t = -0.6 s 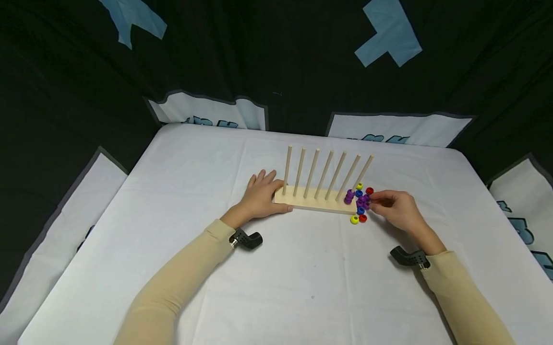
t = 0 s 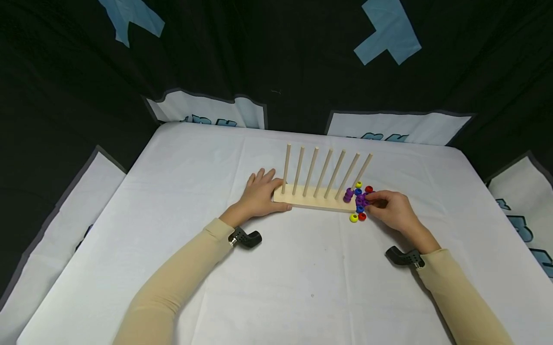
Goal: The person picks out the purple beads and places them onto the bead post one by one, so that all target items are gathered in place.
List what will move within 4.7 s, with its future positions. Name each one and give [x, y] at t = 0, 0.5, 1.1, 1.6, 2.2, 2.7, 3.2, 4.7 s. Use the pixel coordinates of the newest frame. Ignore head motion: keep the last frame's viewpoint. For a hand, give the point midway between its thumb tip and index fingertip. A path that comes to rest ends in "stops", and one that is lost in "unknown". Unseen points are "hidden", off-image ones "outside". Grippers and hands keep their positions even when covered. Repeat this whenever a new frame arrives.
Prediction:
purple bead: [365, 203] [365, 203] [366, 202] [375, 190] [380, 170] [380, 153] [374, 150] [351, 188]
right hand: [359, 204] [359, 204] [359, 204] [368, 190] [371, 171] [372, 154] [367, 150] [364, 155]

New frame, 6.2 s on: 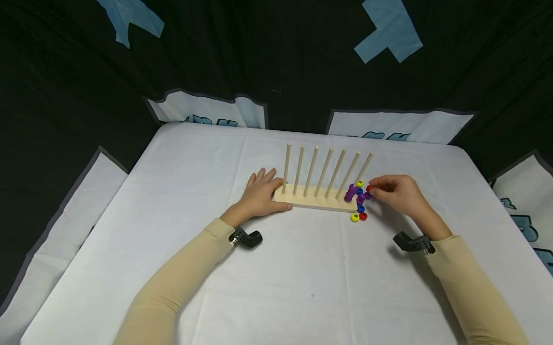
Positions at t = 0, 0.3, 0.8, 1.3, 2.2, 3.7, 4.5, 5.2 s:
purple bead: [360, 199] [360, 199] [360, 199] [360, 201] [360, 201] [371, 185] [384, 162] [384, 151]
right hand: [362, 189] [360, 192] [356, 200] [354, 202] [353, 202] [365, 185] [376, 163] [376, 152]

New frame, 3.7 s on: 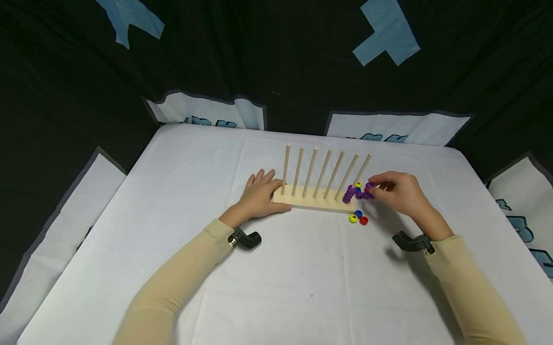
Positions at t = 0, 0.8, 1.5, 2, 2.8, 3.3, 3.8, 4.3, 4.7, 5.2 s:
purple bead: [369, 186] [382, 163] [382, 153] [375, 150] [371, 152] [353, 185] stops
right hand: [364, 186] [375, 165] [374, 154] [368, 150] [363, 152] [365, 155] [370, 158] [367, 172] [364, 180] [354, 189]

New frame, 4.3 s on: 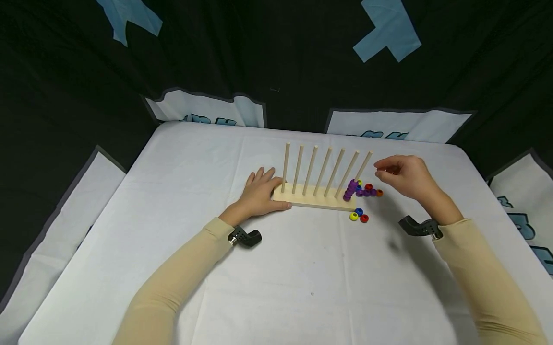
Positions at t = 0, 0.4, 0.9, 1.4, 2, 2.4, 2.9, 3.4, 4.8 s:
purple bead: [366, 193] [366, 193] hidden hidden [365, 193] [364, 194] [366, 194] [371, 182] [378, 147]
right hand: [368, 170] [364, 178] [354, 187] [352, 192] [360, 194] [358, 194] [359, 195] [365, 183] [370, 148]

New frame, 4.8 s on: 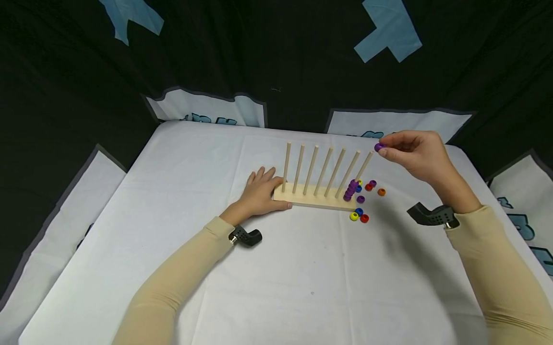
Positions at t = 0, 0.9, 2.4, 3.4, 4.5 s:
purple bead: [378, 148] [356, 178] stops
right hand: [371, 148] [365, 150] [370, 174] [366, 182] [374, 177]

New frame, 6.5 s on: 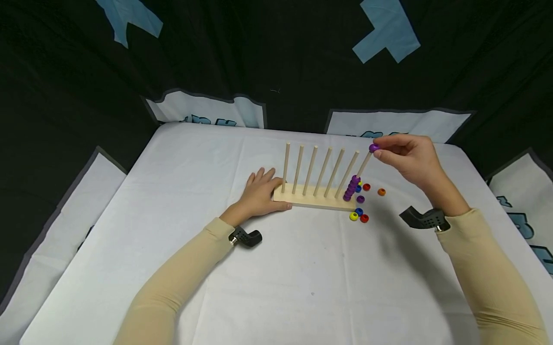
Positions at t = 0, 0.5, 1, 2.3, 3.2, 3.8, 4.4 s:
purple bead: [373, 148] [371, 150] [358, 174] stops
right hand: [367, 148] [364, 150] [367, 151] [361, 184] [356, 196] [353, 198] [352, 199]

